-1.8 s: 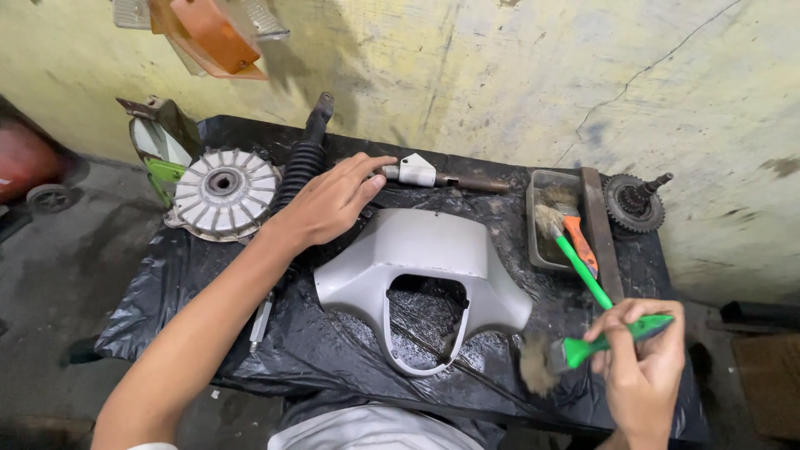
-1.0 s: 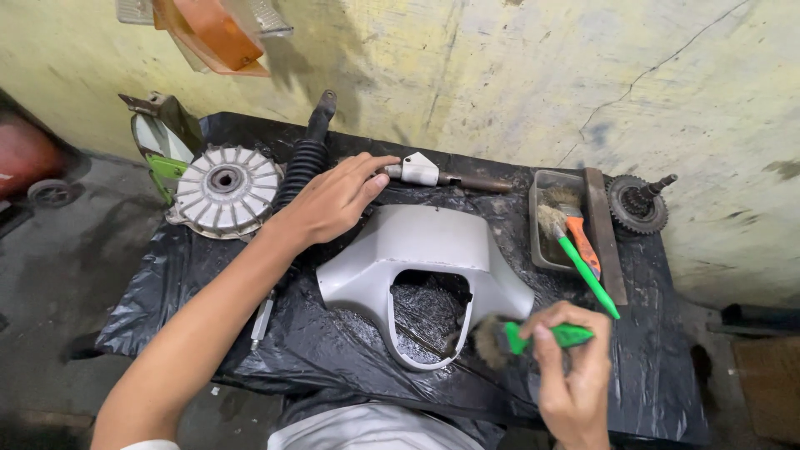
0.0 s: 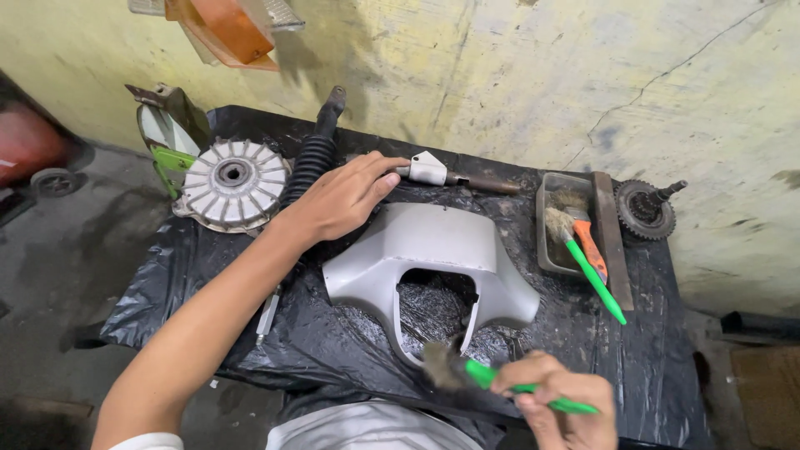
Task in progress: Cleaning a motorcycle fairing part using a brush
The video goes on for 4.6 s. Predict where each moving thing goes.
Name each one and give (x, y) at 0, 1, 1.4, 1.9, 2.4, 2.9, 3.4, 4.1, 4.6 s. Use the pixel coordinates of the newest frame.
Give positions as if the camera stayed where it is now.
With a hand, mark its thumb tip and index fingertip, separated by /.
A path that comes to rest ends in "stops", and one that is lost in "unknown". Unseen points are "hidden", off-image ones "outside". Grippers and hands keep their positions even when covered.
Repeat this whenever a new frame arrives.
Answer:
wide green-handled paintbrush: (498, 381) (473, 305) (446, 332) (442, 338) (466, 338) (443, 222) (401, 243) (403, 250) (419, 243)
left hand: (395, 179)/(407, 164) (407, 198)/(418, 181) (413, 256)/(429, 185) (414, 276)/(443, 180) (424, 284)/(440, 166) (383, 161)/(410, 146) (373, 157)/(415, 170) (363, 148)/(408, 172) (369, 153)/(410, 174)
right hand: (523, 397)/(529, 412) (482, 332)/(477, 335) (457, 355)/(447, 355) (451, 363)/(445, 362) (483, 355)/(492, 350) (454, 194)/(470, 192) (400, 226)/(412, 223) (403, 239)/(417, 233) (422, 223)/(433, 229)

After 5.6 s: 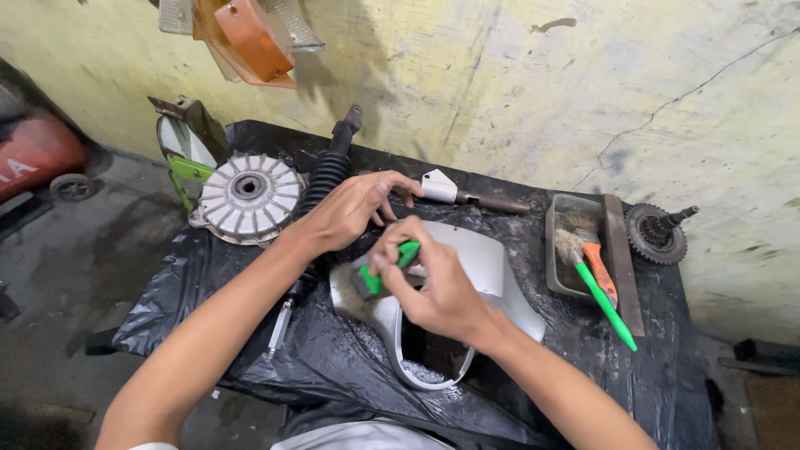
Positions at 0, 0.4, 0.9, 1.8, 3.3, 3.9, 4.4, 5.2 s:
wide green-handled paintbrush: (380, 271) (383, 255) (366, 274) (425, 251) (417, 252) (440, 233) (423, 247) (399, 269)
right hand: (377, 261)/(387, 260) (387, 242)/(398, 248) (370, 266)/(382, 267) (429, 224)/(440, 229) (416, 234)/(427, 234) (450, 213)/(462, 221) (426, 238)/(442, 241) (407, 272)/(420, 274)

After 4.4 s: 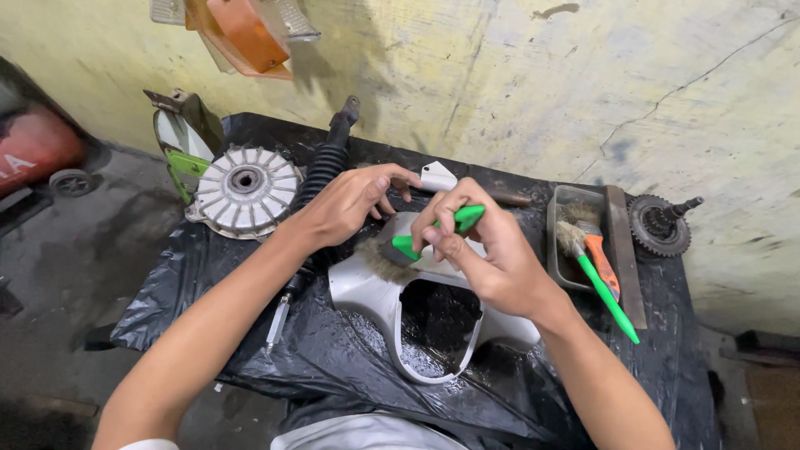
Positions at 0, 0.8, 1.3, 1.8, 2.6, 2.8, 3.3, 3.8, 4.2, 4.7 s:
wide green-handled paintbrush: (420, 241) (396, 263) (387, 284) (387, 278) (428, 251) (405, 256) (429, 236) stops
right hand: (424, 232)/(439, 235) (404, 266)/(418, 268) (386, 275)/(399, 272) (390, 274)/(404, 272) (429, 233)/(447, 202) (402, 230)/(417, 212) (434, 203)/(447, 194) (437, 205)/(451, 197) (436, 205)/(451, 198) (435, 210)/(449, 203)

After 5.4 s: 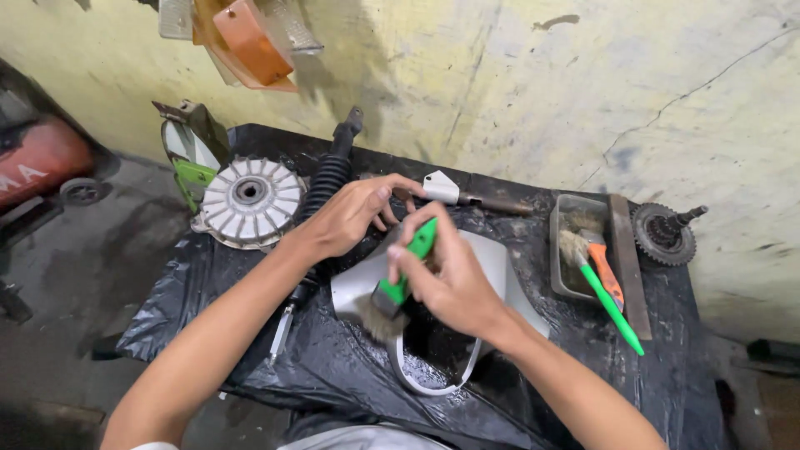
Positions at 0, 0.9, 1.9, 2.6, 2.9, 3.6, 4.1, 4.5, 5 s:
wide green-handled paintbrush: (400, 278) (411, 290) (397, 282) (413, 269) (397, 288) (419, 265) (413, 271) (402, 280) (383, 293)
right hand: (392, 250)/(402, 239) (395, 271)/(397, 256) (387, 264)/(393, 248) (407, 262)/(410, 254) (385, 283)/(388, 273) (415, 246)/(420, 243) (403, 262)/(406, 251) (392, 266)/(396, 253) (374, 286)/(378, 278)

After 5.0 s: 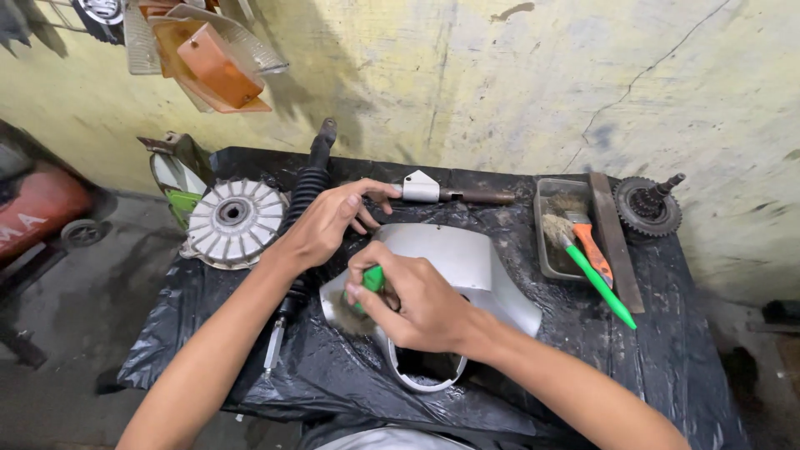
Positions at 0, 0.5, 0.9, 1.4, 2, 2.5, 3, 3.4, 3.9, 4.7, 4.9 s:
wide green-handled paintbrush: (361, 296) (358, 311) (362, 306) (484, 225) (442, 236) (471, 223) (472, 217) (536, 215) (525, 216) (500, 221) (466, 221)
right hand: (352, 290)/(355, 282) (348, 315)/(349, 308) (353, 297)/(353, 281) (496, 193)/(511, 185) (456, 228)/(480, 215) (485, 211)/(509, 202) (482, 207)/(505, 200) (555, 190)/(575, 186) (541, 194)/(563, 187) (515, 205)/(537, 195) (479, 211)/(500, 203)

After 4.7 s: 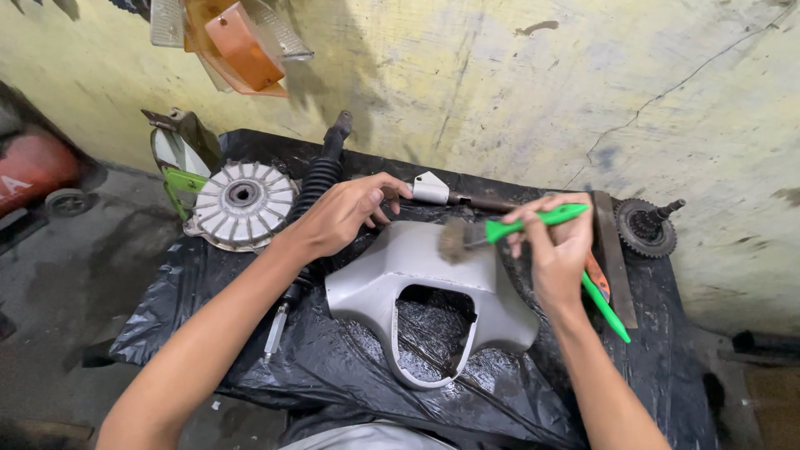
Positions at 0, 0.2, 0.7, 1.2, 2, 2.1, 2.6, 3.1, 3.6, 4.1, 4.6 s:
wide green-handled paintbrush: (511, 226) (479, 223) (482, 221) (479, 222) (540, 225) (530, 222) (501, 220) (503, 219) (517, 226) (536, 229) (513, 225)
left hand: (378, 189)/(405, 196) (379, 192)/(407, 197) (379, 189)/(407, 196) (378, 190)/(406, 196) (376, 190)/(404, 194) (377, 191)/(405, 195) (385, 194)/(408, 193) (389, 199)/(408, 192) (393, 204)/(412, 194) stops
right hand: (527, 212)/(550, 205) (493, 214)/(514, 208) (501, 214)/(521, 206) (496, 217)/(518, 209) (559, 204)/(585, 200) (547, 204)/(573, 201) (525, 209)/(547, 201) (519, 210)/(545, 204) (537, 209)/(562, 204) (554, 206)/(580, 201) (527, 212)/(554, 205)

